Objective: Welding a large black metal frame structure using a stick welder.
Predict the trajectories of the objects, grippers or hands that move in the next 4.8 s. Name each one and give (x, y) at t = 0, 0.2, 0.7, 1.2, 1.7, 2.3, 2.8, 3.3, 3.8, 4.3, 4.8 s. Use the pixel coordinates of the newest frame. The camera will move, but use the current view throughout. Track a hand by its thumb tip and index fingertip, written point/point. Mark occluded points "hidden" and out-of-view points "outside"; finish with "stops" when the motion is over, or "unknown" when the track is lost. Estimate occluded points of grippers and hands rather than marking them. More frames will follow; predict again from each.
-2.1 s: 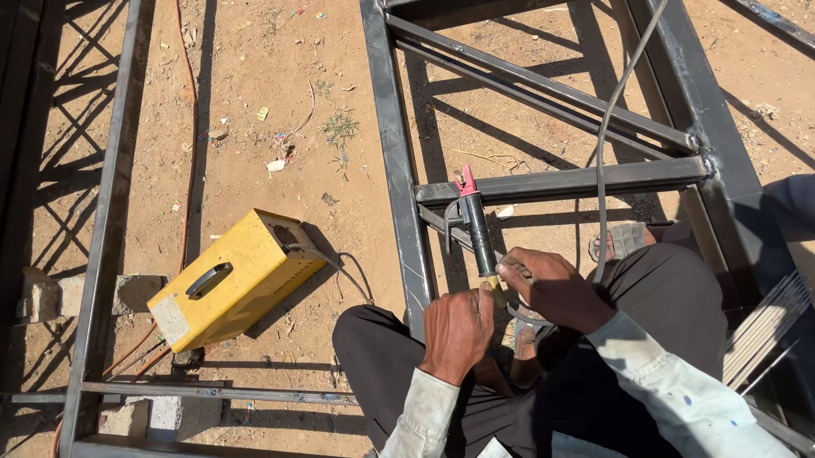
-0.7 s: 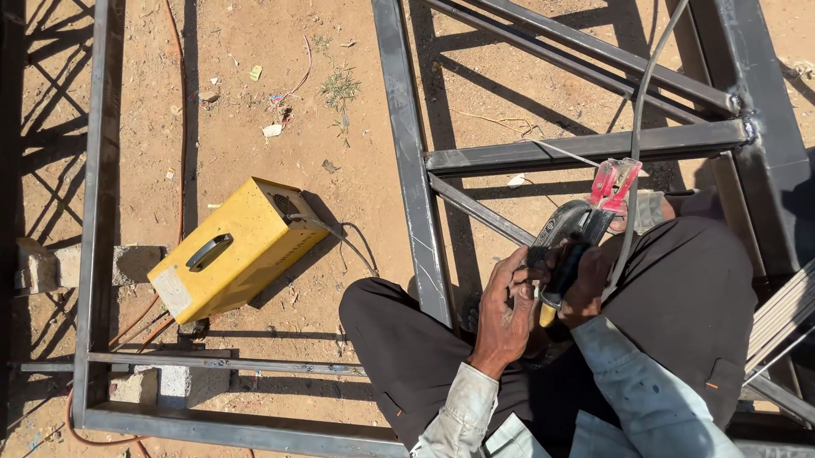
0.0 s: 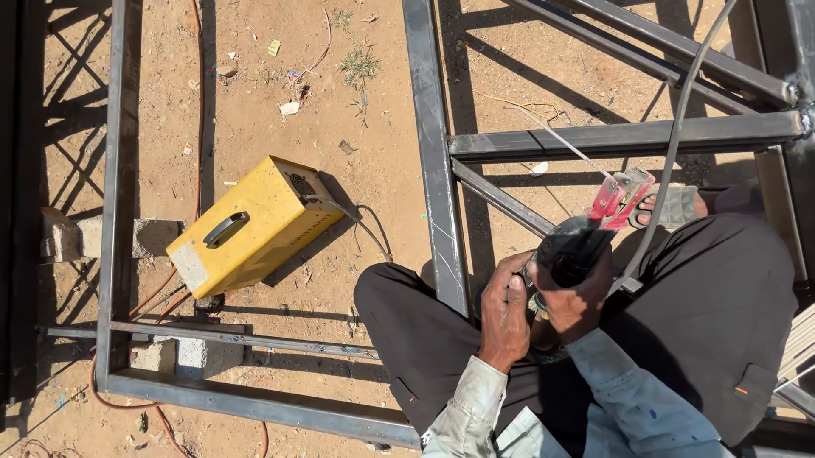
red and black electrode holder with welding rod: (590, 235) (568, 242) (561, 239) (562, 241) (597, 230) (563, 223) (565, 227) (565, 227) (566, 229) (564, 229) (606, 232)
left hand: (521, 272)/(534, 253) (558, 311)/(523, 253) (563, 295)/(518, 248) (562, 298)/(517, 254) (562, 314)/(532, 249) (564, 306)/(513, 246) (564, 304)/(512, 254) (562, 302)/(512, 251) (563, 303)/(516, 252) (561, 303)/(513, 252) (542, 302)/(514, 252)
right hand: (532, 263)/(573, 236) (520, 277)/(548, 245) (511, 272)/(543, 241) (509, 278)/(539, 243) (600, 229)/(583, 225) (520, 257)/(548, 227) (521, 266)/(542, 234) (519, 264)/(541, 235) (522, 266)/(542, 234) (519, 266)/(540, 234) (606, 228)/(589, 236)

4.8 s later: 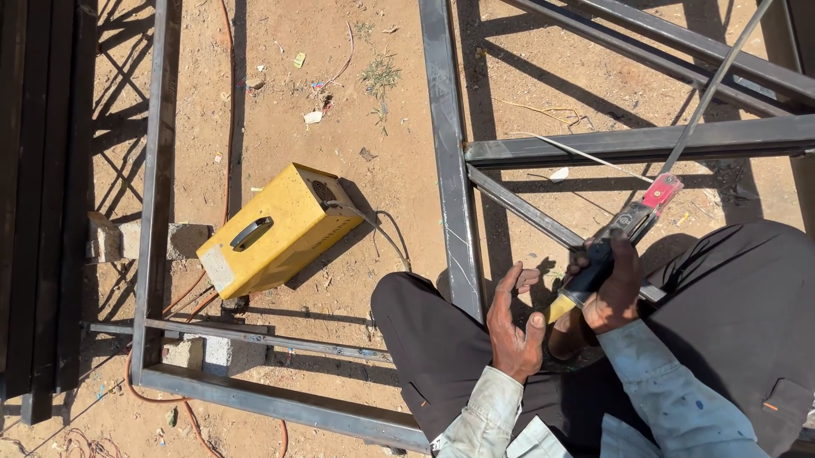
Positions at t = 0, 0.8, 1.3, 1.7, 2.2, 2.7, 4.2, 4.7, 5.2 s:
red and black electrode holder with welding rod: (616, 238) (477, 264) (341, 334) (349, 320) (359, 325) (368, 332) (381, 350) (526, 215) (808, 228)
left hand: (544, 312)/(519, 261) (475, 312)/(469, 281) (366, 348)/(361, 334) (377, 338)/(371, 326) (384, 339)/(390, 324) (537, 336)/(483, 302) (494, 329)/(469, 314) (491, 340)/(445, 305) (485, 345)/(453, 303)
right hand: (615, 233)/(599, 242) (469, 325)/(485, 258) (367, 365)/(331, 335) (372, 344)/(353, 311) (374, 356)/(359, 316) (395, 347)/(360, 315) (408, 367)/(376, 333) (525, 268)/(542, 219) (777, 260)/(781, 249)

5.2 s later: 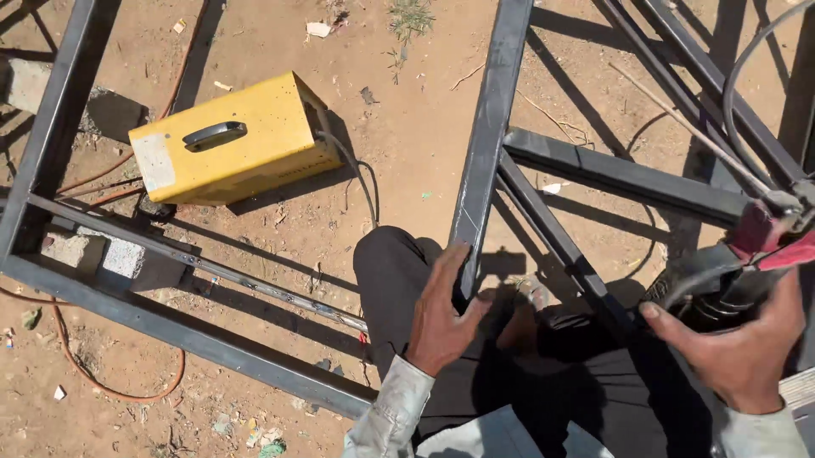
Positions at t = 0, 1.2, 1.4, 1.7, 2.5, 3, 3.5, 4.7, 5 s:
red and black electrode holder with welding rod: (745, 265) (607, 243) (606, 245) (609, 246) (610, 245) (621, 247) (612, 251) (622, 254) (609, 248)
left hand: (493, 292)/(460, 248) (567, 286)/(555, 252) (565, 288)/(551, 252) (565, 288)/(551, 253) (566, 292)/(550, 256) (567, 296)/(547, 253) (575, 297)/(558, 262) (568, 304)/(550, 257) (568, 297)/(549, 260)
right hand: (719, 282)/(713, 277) (550, 267)/(588, 239) (547, 268)/(588, 241) (549, 269)/(586, 244) (561, 268)/(586, 244) (577, 267)/(595, 246) (563, 276)/(582, 251) (558, 276)/(588, 249) (557, 272)/(581, 250)

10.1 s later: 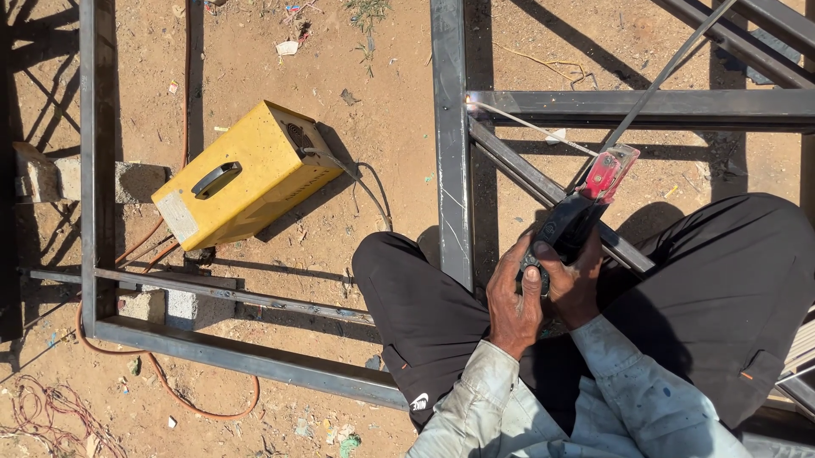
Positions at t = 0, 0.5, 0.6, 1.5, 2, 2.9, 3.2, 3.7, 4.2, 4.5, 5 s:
red and black electrode holder with welding rod: (579, 210) (579, 209) (579, 209) (578, 208) (577, 208) (575, 209) (575, 208) (575, 208) (574, 209) (572, 212) (581, 185)
left hand: (535, 270)/(526, 235) (534, 270)/(526, 235) (534, 270)/(526, 235) (534, 269)/(526, 234) (533, 268)/(524, 234) (531, 269)/(523, 234) (530, 268)/(522, 233) (528, 269)/(523, 233) (529, 269)/(525, 233) (528, 273)/(523, 235) (531, 248)/(522, 209)
right hand: (538, 247)/(558, 217) (538, 247)/(557, 218) (538, 247)/(557, 217) (536, 245)/(559, 214) (537, 245)/(557, 216) (534, 246)/(556, 211) (534, 244)/(553, 214) (534, 244)/(556, 211) (535, 246)/(555, 211) (534, 248)/(555, 213) (549, 215)/(558, 201)

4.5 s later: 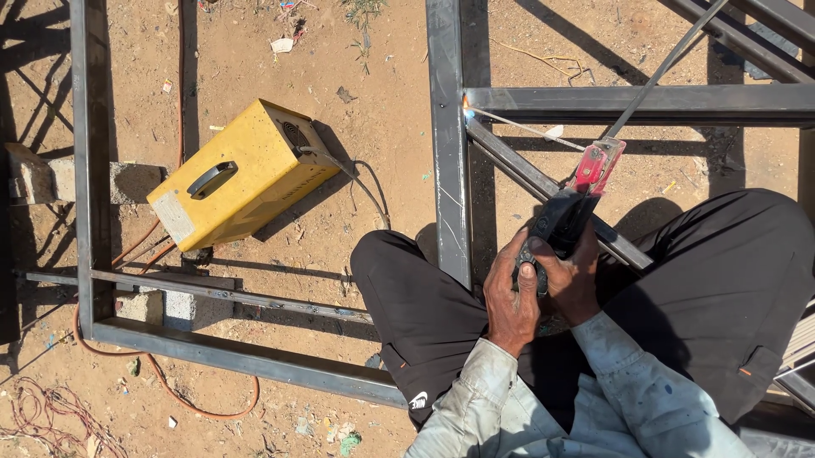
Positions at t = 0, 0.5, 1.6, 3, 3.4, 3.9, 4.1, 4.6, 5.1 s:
red and black electrode holder with welding rod: (572, 205) (579, 178) (573, 182) (543, 199) (552, 205) (556, 226) (565, 224) (564, 220) (563, 217)
left hand: (529, 265)/(523, 229) (532, 240)/(522, 203) (518, 229)/(528, 203) (458, 249)/(504, 225) (501, 228)/(525, 207) (511, 243)/(535, 221) (518, 252)/(546, 240) (516, 245)/(540, 244) (513, 246)/(534, 229)
right hand: (534, 241)/(554, 206) (548, 208)/(557, 195) (532, 223)/(559, 183) (498, 249)/(528, 198) (522, 234)/(540, 203) (533, 242)/(542, 222) (535, 256)/(548, 231) (533, 247)/(545, 230) (530, 246)/(547, 214)

